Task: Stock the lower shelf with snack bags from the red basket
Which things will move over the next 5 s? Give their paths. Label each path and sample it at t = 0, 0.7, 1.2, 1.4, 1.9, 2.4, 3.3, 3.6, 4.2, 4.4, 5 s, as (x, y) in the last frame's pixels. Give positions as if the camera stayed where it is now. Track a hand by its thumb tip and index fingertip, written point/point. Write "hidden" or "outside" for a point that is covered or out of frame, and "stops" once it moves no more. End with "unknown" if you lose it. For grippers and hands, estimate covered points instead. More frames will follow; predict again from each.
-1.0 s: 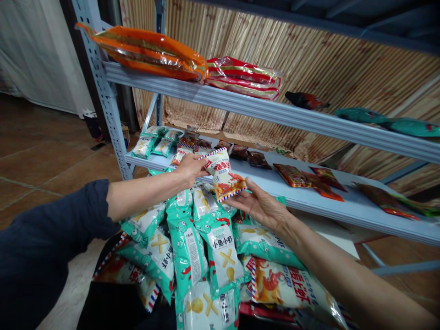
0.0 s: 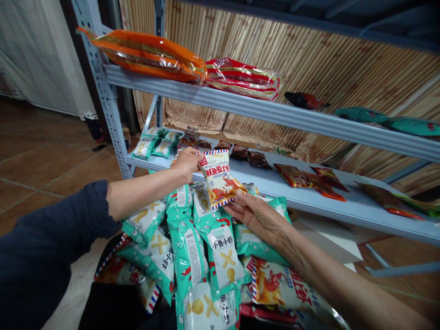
cream and red shrimp snack bag: (220, 179) (220, 180) (219, 178) (220, 180) (220, 179) (221, 180) (223, 172) (223, 171) (221, 171) (218, 171) (222, 166)
left hand: (204, 158)/(202, 154) (206, 157)/(205, 155) (208, 155)/(206, 154) (208, 155)/(206, 153) (210, 155)/(209, 153) (211, 153)/(211, 153) (205, 151)/(206, 149) (205, 150)/(205, 147) (205, 151)/(207, 147) (205, 151)/(205, 145) (206, 153)/(206, 150)
right hand: (235, 191)/(232, 191) (235, 195)/(241, 198) (235, 195)/(241, 198) (234, 196)/(240, 199) (236, 197)/(241, 198) (237, 197)/(240, 196) (225, 194)/(233, 190) (225, 194)/(231, 190) (224, 192)/(229, 192) (227, 188)/(232, 190) (228, 184)/(231, 182)

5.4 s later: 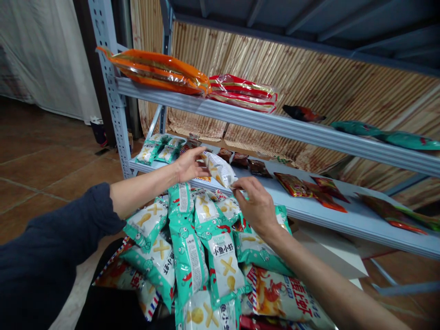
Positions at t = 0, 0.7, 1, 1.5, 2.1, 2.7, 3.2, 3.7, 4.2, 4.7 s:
cream and red shrimp snack bag: (220, 171) (221, 174) (222, 174) (221, 174) (221, 175) (220, 177) (216, 180) (227, 172) (221, 177) (218, 179)
left hand: (206, 149)/(211, 156) (207, 157)/(209, 157) (205, 156)/(207, 156) (206, 156)/(207, 156) (209, 156)/(210, 155) (207, 159)/(208, 159) (205, 162)/(207, 161) (206, 164)/(207, 160) (211, 161)/(215, 166) (207, 165)/(210, 166)
right hand: (237, 189)/(232, 189) (231, 199)/(225, 199) (235, 194)/(239, 180) (229, 192)/(232, 189) unknown

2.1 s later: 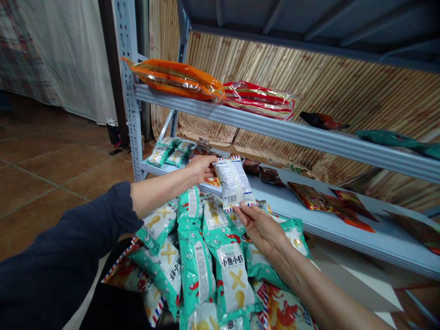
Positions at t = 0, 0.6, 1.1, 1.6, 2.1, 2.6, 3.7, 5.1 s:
cream and red shrimp snack bag: (233, 182) (231, 184) (228, 187) (239, 180) (233, 184) (229, 186) (225, 174) hidden
cream and red shrimp snack bag: (212, 181) (212, 181) (212, 181) (212, 181) (212, 181) (212, 181) (212, 181) (213, 171)
left hand: (221, 162)/(222, 161) (218, 165)/(220, 165) (216, 168)/(218, 167) (217, 170)/(218, 166) (223, 168)/(227, 173) (218, 171)/(222, 172) (222, 157)/(224, 159) (210, 165)/(214, 160)

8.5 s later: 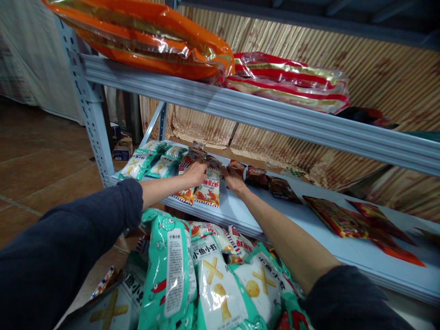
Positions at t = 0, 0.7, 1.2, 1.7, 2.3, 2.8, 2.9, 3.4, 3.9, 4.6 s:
cream and red shrimp snack bag: (208, 190) (208, 194) (204, 198) stops
linked pair of teal snack bags: (211, 261) (211, 261) (211, 261) (211, 261) (211, 261) (238, 320) (242, 324) outside (263, 285) (265, 276)
left hand: (205, 175)/(211, 166) (205, 191)/(210, 189) (206, 186)/(210, 187) (211, 257)/(221, 247) (158, 239)/(167, 215) (163, 239)/(170, 212) (163, 240)/(169, 212) (161, 245)/(170, 221) (164, 244)/(169, 210) (227, 292)/(245, 327)
right hand: (222, 168)/(223, 169) (217, 175)/(225, 178) (225, 188)/(227, 186) (259, 267)/(245, 256) outside/(222, 273) (249, 308)/(236, 258) (259, 311)/(243, 265) outside/(255, 294) (342, 326)/(319, 279) (265, 304)/(244, 282)

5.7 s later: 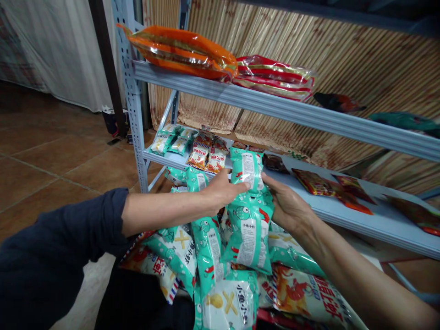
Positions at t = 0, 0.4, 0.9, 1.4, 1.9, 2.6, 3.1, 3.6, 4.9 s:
linked pair of teal snack bags: (248, 202) (247, 211) (252, 223) (250, 231) (246, 218) (245, 215) (251, 191) (255, 184) (246, 183)
left hand: (255, 184)/(244, 172) (249, 189)/(248, 192) (256, 202)/(255, 203) (245, 176)/(244, 179) (236, 168)/(233, 169) (233, 161)/(234, 161) (250, 184)/(249, 187) (253, 209)/(254, 205) (244, 174)/(245, 176)
right hand: (255, 176)/(245, 178) (253, 190)/(247, 186) (258, 181)/(252, 182) (256, 181)/(251, 181) (250, 211)/(240, 197) (247, 209)/(242, 199) (253, 184)/(252, 181) (257, 174)/(255, 171) (250, 172)/(247, 170)

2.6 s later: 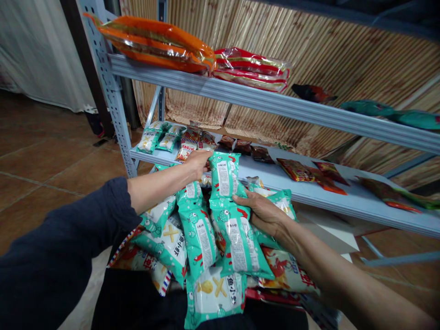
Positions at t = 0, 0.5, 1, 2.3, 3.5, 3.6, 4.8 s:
linked pair of teal snack bags: (229, 204) (234, 181) (237, 173) (229, 173) (218, 159) (219, 160) (237, 166)
left hand: (217, 154)/(218, 153) (233, 174)/(231, 178) (234, 197)/(235, 193) (227, 165)/(228, 166) (213, 155)/(216, 152) (214, 156)/(218, 154) (235, 152)/(239, 161)
right hand: (230, 198)/(226, 189) (237, 174)/(235, 171) (240, 165)/(238, 162) (233, 163)/(231, 161) (238, 187)/(243, 174) (237, 187)/(241, 171) (235, 183)/(237, 162)

